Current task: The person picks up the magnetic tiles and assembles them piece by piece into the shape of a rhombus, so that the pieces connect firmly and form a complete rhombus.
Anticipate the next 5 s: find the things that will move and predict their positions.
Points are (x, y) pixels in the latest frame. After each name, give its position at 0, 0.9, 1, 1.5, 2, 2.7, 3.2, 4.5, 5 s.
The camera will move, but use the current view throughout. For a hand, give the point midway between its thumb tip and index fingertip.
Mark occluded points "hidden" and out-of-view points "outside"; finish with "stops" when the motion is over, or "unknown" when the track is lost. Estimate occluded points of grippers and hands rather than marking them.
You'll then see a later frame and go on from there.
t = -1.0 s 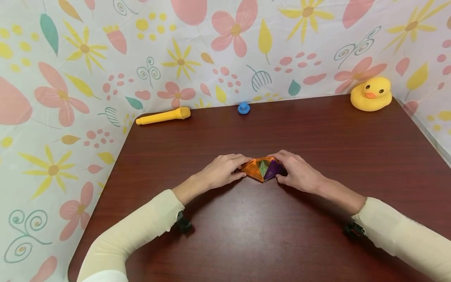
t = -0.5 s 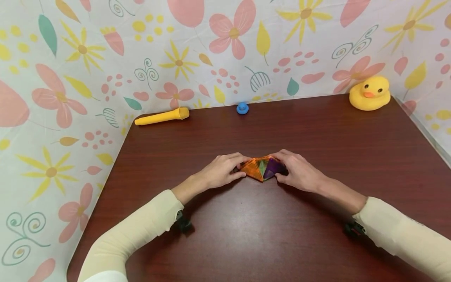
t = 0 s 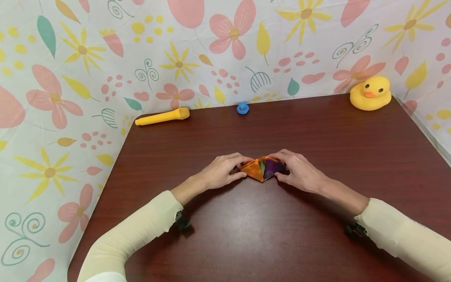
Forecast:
right hand: (279, 166) (272, 164) (272, 163) (271, 164) (270, 164) (268, 165) (268, 167) (269, 169) (279, 165)

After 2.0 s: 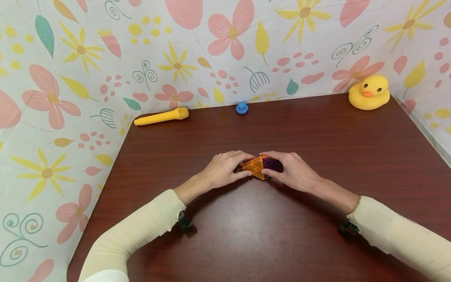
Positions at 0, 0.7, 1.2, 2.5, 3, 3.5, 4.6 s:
left hand: (261, 166) (261, 166) (263, 168) (263, 168) (260, 167) (255, 166) (249, 168)
right hand: (269, 164) (267, 164) (267, 167) (268, 168) (278, 165) (281, 163) (287, 161)

